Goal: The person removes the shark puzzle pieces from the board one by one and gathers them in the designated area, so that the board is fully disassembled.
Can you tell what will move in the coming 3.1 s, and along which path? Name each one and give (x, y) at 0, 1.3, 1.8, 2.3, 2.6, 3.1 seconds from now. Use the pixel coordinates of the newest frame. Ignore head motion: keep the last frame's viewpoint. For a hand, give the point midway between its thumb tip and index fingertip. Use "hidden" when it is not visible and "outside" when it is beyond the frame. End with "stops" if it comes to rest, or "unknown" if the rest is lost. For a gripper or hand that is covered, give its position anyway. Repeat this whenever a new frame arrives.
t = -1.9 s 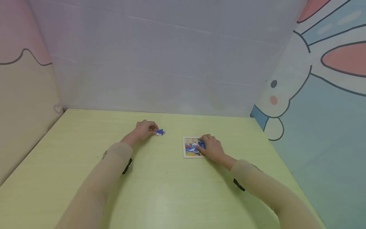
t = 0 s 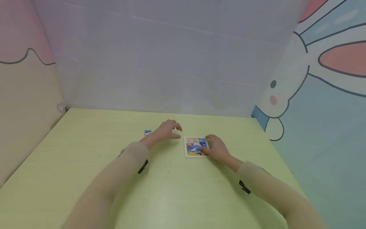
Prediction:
left hand: (180, 134) (199, 142) stops

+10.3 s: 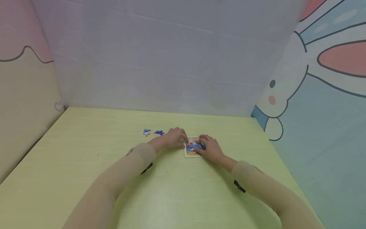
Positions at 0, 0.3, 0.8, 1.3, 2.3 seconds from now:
blue and red edge puzzle piece: (189, 146) (189, 145) (191, 145) (188, 142) (154, 141)
left hand: (186, 145) (186, 145) (189, 144) (186, 141) (151, 140)

